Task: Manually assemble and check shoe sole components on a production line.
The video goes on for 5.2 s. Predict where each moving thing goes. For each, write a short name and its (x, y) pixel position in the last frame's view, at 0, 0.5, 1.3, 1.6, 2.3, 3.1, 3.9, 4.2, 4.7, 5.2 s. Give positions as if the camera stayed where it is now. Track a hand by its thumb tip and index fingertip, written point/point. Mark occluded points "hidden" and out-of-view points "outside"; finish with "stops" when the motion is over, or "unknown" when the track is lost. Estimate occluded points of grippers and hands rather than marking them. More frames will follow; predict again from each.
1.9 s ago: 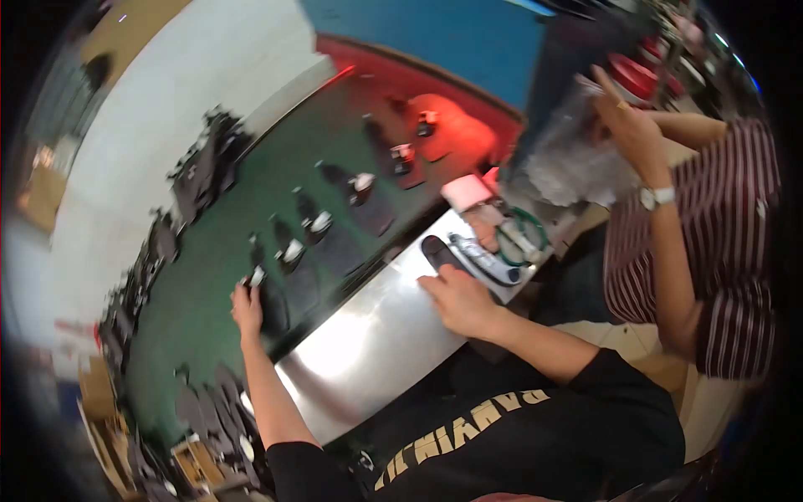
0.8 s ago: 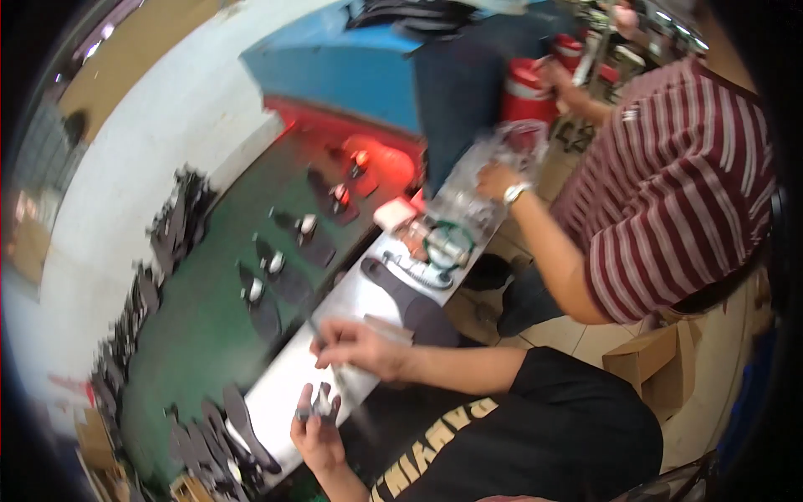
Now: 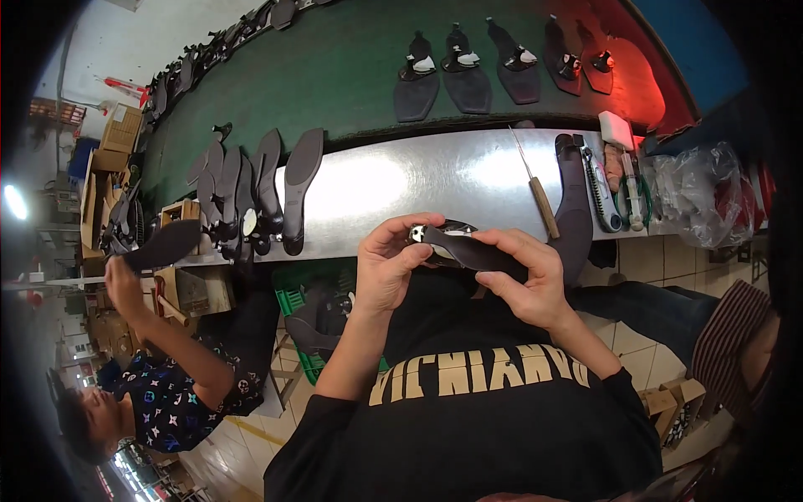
black shoe sole with heel: (470, 251) (473, 251) (461, 257) (460, 255) (476, 269) (485, 260) (482, 269) (479, 262) (471, 267) (478, 278)
left hand: (427, 248)/(426, 218) (427, 247)/(425, 217) (410, 253)/(413, 225) (412, 249)/(414, 218) (433, 269)/(436, 239) (444, 265)/(461, 231) (453, 258)/(464, 230) (446, 254)/(459, 226) (440, 250)/(461, 237) (454, 259)/(470, 255)
right hand: (485, 276)/(479, 236) (488, 276)/(482, 236) (478, 279)/(474, 239) (482, 276)/(478, 234) (483, 284)/(477, 248) (488, 268)/(485, 236) (481, 289)/(479, 268) (477, 283)/(479, 266) (482, 270)/(493, 263) (481, 276)/(493, 270)

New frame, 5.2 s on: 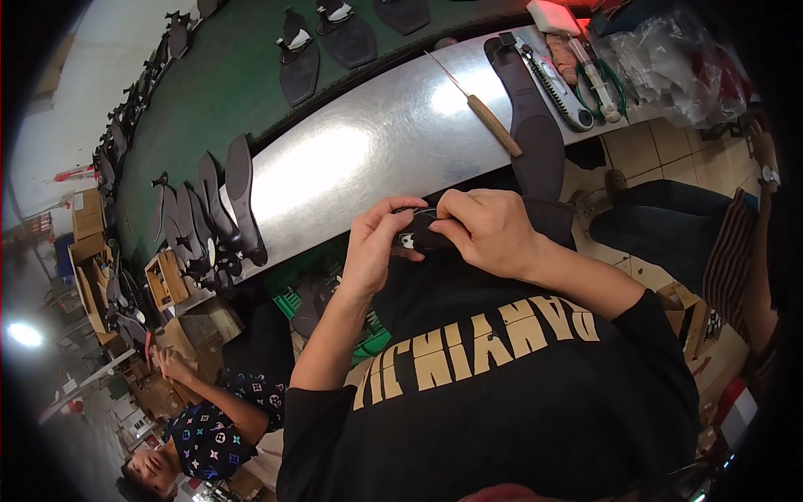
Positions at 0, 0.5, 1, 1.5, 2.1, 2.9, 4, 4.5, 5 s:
black shoe sole with heel: (439, 228) (442, 226) (351, 129) (349, 129) (401, 103) (416, 129) (156, 224) hidden hidden
black shoe sole with heel: (299, 60) (299, 60) (299, 60) (299, 60) (299, 60) (299, 60) (299, 60) (299, 60) (277, 78)
wooden-handled metal awl: (482, 112) (482, 112) (454, 95) (429, 82) (398, 187) (417, 199) (437, 115) (504, 96) (477, 84)
left hand: (407, 216)/(424, 205) (411, 208)/(417, 200) (288, 196)/(288, 175) (312, 185)/(321, 177) (346, 165)/(365, 157) (286, 195)/(353, 185) (154, 282)/(165, 258) (261, 77)/(238, 74) (276, 67)/(265, 68)
right hand: (441, 225)/(451, 215) (444, 211)/(447, 203) (474, 59)/(475, 50) (458, 113)/(449, 91) (416, 204)/(396, 169) (429, 208)/(416, 202) (447, 127)/(445, 135) (504, 104)/(496, 79) (462, 111)/(451, 76)

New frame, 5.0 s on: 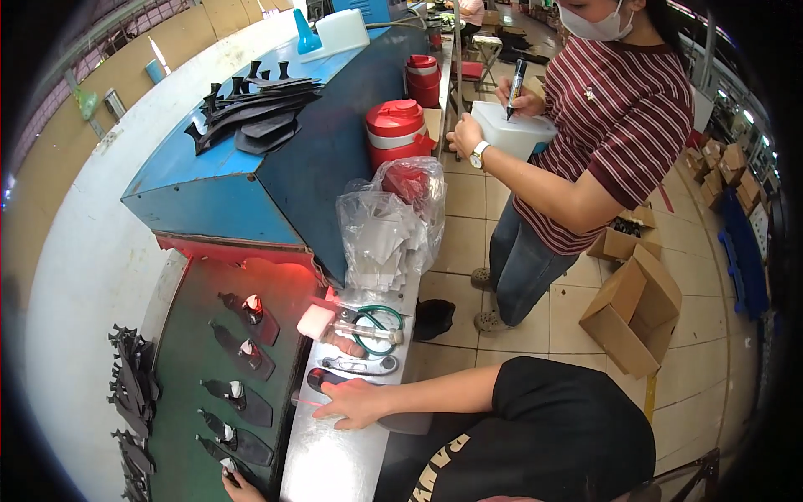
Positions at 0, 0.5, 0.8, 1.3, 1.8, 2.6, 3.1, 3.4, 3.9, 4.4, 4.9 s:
black shoe sole with heel: (241, 477) outside (329, 490) (359, 483) (368, 499) (371, 495) (376, 498) (373, 486) (376, 484) (377, 485) (381, 490)
left hand: (234, 470)/(227, 472) outside/(257, 501) outside/(317, 493) outside/(331, 500) outside outside outside outside/(344, 497) outside/(347, 490) outside/(344, 490) outside/(357, 489)
right hand: (342, 428)/(318, 417) (324, 478)/(315, 461) (325, 497)/(325, 477) (375, 498)/(350, 486) (384, 501)/(353, 500) (382, 496)/(351, 499) (381, 501)/(352, 501) (375, 492)/(350, 490) (385, 489)/(372, 490) (393, 492)/(378, 490) (383, 488)/(362, 483)

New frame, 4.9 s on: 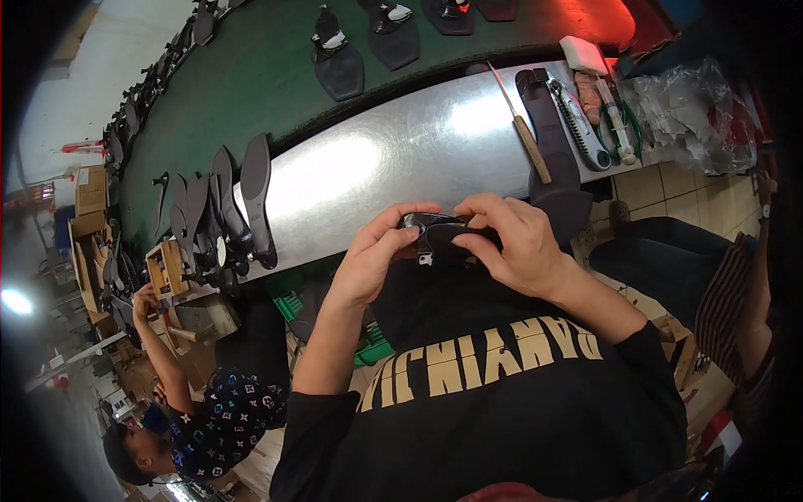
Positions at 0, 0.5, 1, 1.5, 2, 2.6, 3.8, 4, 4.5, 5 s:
black shoe sole with heel: (452, 237) (456, 236) (448, 227) (438, 163) (416, 136) (363, 132) (421, 145) (447, 149) (448, 149) (316, 152)
wooden-handled metal awl: (524, 132) (524, 132) (524, 132) (497, 97) (569, 131) (485, 243) (437, 216) (429, 249) (418, 235) (410, 233)
left hand: (412, 228)/(432, 207) (436, 229)/(442, 220) (401, 224)/(412, 212) (384, 218)/(404, 198) (371, 194)/(386, 193) (333, 192)/(353, 188) (363, 194)/(387, 199) (327, 206)/(376, 206) (320, 205)/(371, 212) (364, 188)/(378, 215)
right hand: (466, 241)/(466, 212) (460, 237)/(461, 214) (453, 187)/(459, 181) (528, 127)/(522, 93) (548, 147)/(514, 145) (471, 203)/(447, 197) (443, 225)/(422, 206) (434, 251)/(418, 219) (436, 239)/(430, 240) (427, 238)/(427, 234)

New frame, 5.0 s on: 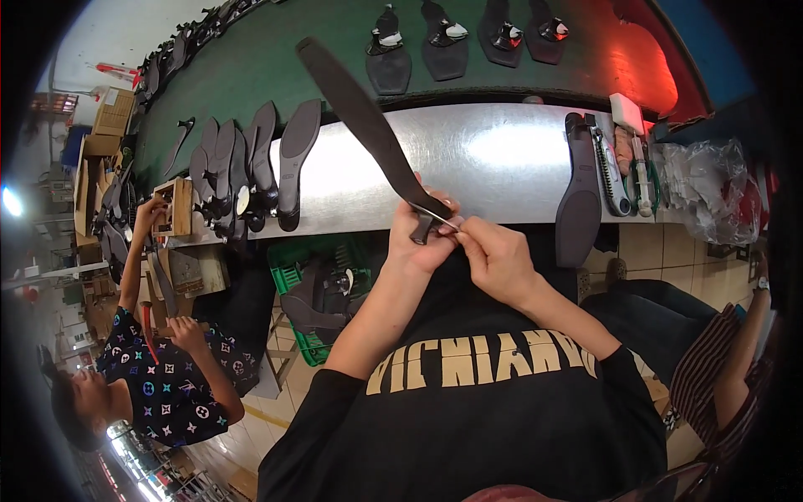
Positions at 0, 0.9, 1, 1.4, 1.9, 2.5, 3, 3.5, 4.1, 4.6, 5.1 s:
black shoe sole with heel: (370, 132) (216, 170) stops
black shoe sole with heel: (388, 53) (388, 53) (388, 53) (388, 58) (485, 161) (482, 221) (482, 226) (489, 236) (492, 236) (481, 243) (475, 238)
wooden-handled metal awl: (452, 226) (571, 151) (573, 156) (557, 163) (558, 168) (560, 175) stops
left hand: (415, 176)/(424, 203) (210, 150)/(194, 142) (293, 87)/(279, 76) (386, 60)/(376, 54) (451, 159)/(456, 131) (430, 218)/(429, 185) (434, 224)/(434, 193) (440, 238)/(444, 205) (442, 236)/(457, 204) stops
right hand: (464, 235)/(464, 232) (580, 164)/(580, 134) (571, 164)/(571, 134) (556, 167)/(560, 145) (558, 179)/(551, 146) (488, 252)/(494, 198) (489, 253)/(486, 209) (494, 253)/(485, 212) (486, 254)/(480, 214) (478, 267)/(475, 246) (478, 264)/(480, 249)

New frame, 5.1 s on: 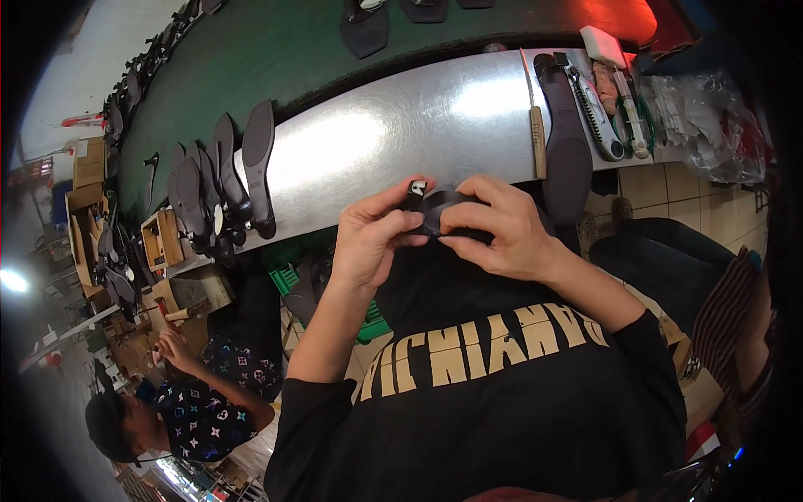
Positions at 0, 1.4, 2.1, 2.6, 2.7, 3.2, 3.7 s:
black shoe sole with heel: (445, 213) (375, 111) (432, 116) (443, 129) (445, 136) (454, 145) (350, 112)
wooden-handled metal awl: (537, 124) (537, 124) (446, 214) (449, 215) (441, 231) (438, 198) (423, 205)
left hand: (411, 211)/(418, 177) (299, 191)/(302, 167) (385, 163)/(401, 166) (359, 168)/(397, 173) (342, 174)/(391, 177) (317, 182)/(387, 190) (363, 170)/(381, 179)
right hand: (456, 240)/(454, 224) (536, 79)/(547, 66) (459, 219)/(434, 174) (454, 226)/(435, 185) (442, 240)/(425, 194) (452, 215)/(444, 208) (438, 213)/(437, 209)

